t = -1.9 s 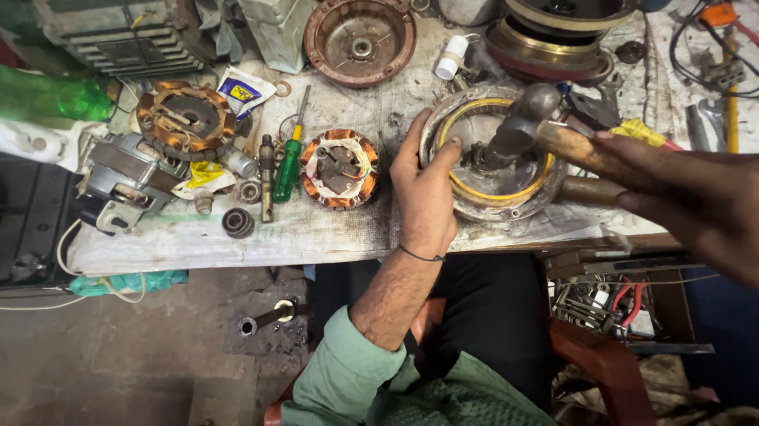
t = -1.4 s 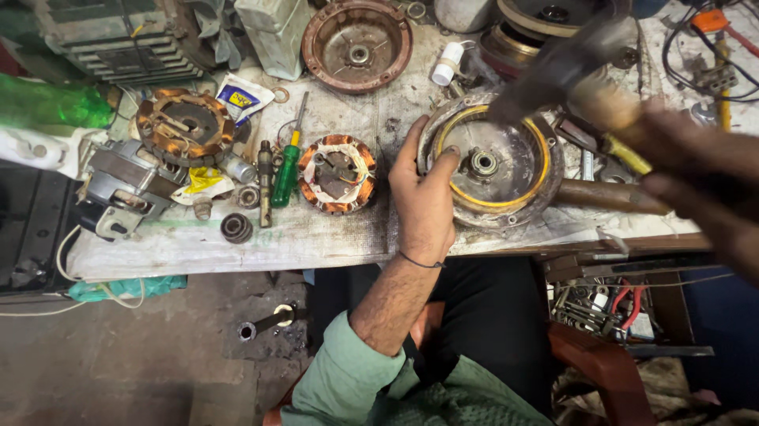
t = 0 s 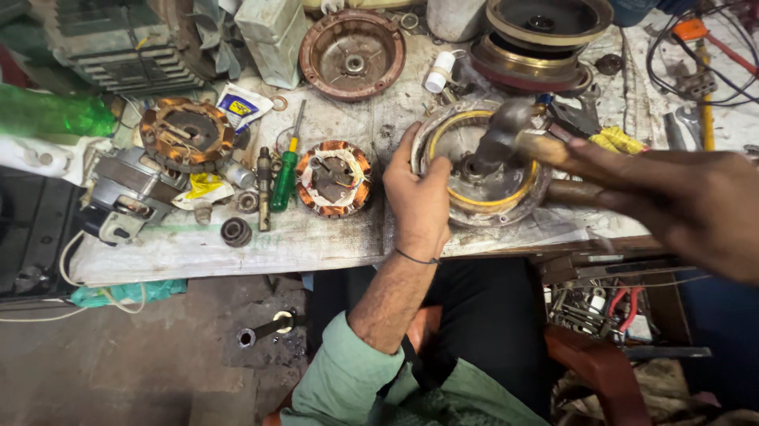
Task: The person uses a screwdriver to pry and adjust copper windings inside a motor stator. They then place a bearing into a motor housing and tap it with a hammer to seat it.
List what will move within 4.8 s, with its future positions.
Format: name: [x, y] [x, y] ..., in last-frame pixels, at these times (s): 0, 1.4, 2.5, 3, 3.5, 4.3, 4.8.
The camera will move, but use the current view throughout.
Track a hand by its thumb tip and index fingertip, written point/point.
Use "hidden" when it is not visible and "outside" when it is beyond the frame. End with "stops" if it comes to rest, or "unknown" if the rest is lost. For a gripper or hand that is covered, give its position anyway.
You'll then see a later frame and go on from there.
round motor housing with yellow ring: [480, 164] [482, 166] [424, 253] [449, 224] [449, 224] [463, 210] [461, 213]
ball-peen hammer with wooden handle: [563, 154] [563, 164] [697, 121] stops
heavy square-headed hammer with dark handle: [567, 193] [567, 193] [528, 191] [677, 103] [667, 78] [674, 80] [674, 80]
piece of brown sandpaper: hidden hidden [559, 137] [559, 137] [559, 137] [588, 114] [579, 133]
left hand: [446, 158]/[425, 121] [447, 162]/[430, 122] [387, 249]/[368, 205] [420, 215]/[400, 173] [418, 213]/[397, 175] [432, 197]/[412, 160] [428, 199]/[409, 163]
right hand: [617, 214]/[597, 160] [605, 216]/[591, 155] [537, 214]/[562, 187] [676, 131]/[719, 123] [652, 102]/[677, 77] [618, 110]/[619, 107] [611, 126]/[607, 120]

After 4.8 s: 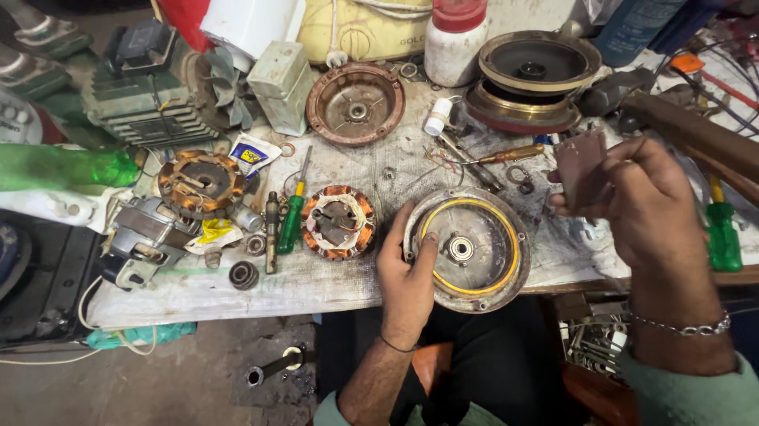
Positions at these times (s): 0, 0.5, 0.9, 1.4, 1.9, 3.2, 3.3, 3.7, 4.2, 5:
round motor housing with yellow ring: [467, 250] [459, 211] [453, 214] [456, 194] [497, 218] [477, 194] [480, 200] [478, 198] [478, 205] [479, 205]
piece of brown sandpaper: [581, 169] [551, 192] [551, 198] [553, 201] [602, 175] [484, 264] [487, 256] [499, 226] [491, 240] hidden
left hand: [434, 237]/[414, 201] [441, 210]/[423, 156] [434, 228]/[417, 165] [436, 224]/[413, 167] [515, 266]/[560, 239] [473, 231]/[450, 178] [475, 234]/[450, 179] [474, 238]/[448, 186] [475, 244]/[448, 191] [463, 241]/[441, 190]
right hand: [613, 162]/[608, 156] [548, 205]/[568, 156] [540, 205]/[566, 165] [534, 199]/[555, 175] [582, 170]/[620, 146] [468, 268]/[468, 247] [492, 262]/[476, 230] [513, 256]/[491, 216] [497, 256]/[477, 230] [475, 263]/[467, 245]

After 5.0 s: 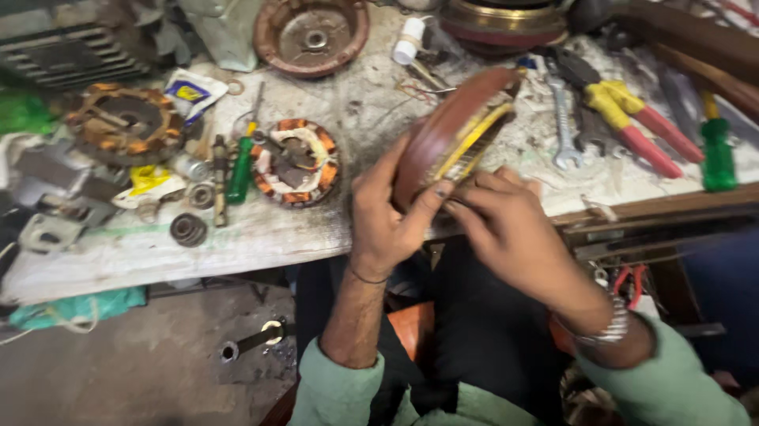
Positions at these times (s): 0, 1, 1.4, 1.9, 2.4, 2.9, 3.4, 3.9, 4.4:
round motor housing with yellow ring: [458, 137] [451, 132] [446, 143] [447, 142] [449, 146] [452, 151] [451, 151] [452, 154] [445, 148]
piece of brown sandpaper: hidden [445, 199] [435, 215] [435, 231] [444, 216] [467, 189] [462, 198] [453, 229] [461, 191]
left hand: [441, 180]/[415, 125] [448, 150]/[430, 82] [432, 172]/[408, 116] [430, 168]/[408, 116] [430, 176]/[407, 121] [439, 184]/[412, 128] [443, 189]/[415, 133] [437, 186]/[412, 131] [427, 182]/[399, 134]
right hand: [455, 209]/[447, 191] [469, 206]/[448, 165] [439, 219]/[437, 186] [440, 224]/[435, 205] [450, 226]/[442, 198] [464, 224]/[460, 185] [461, 222]/[453, 196] [446, 239]/[439, 222] [460, 219]/[471, 172]

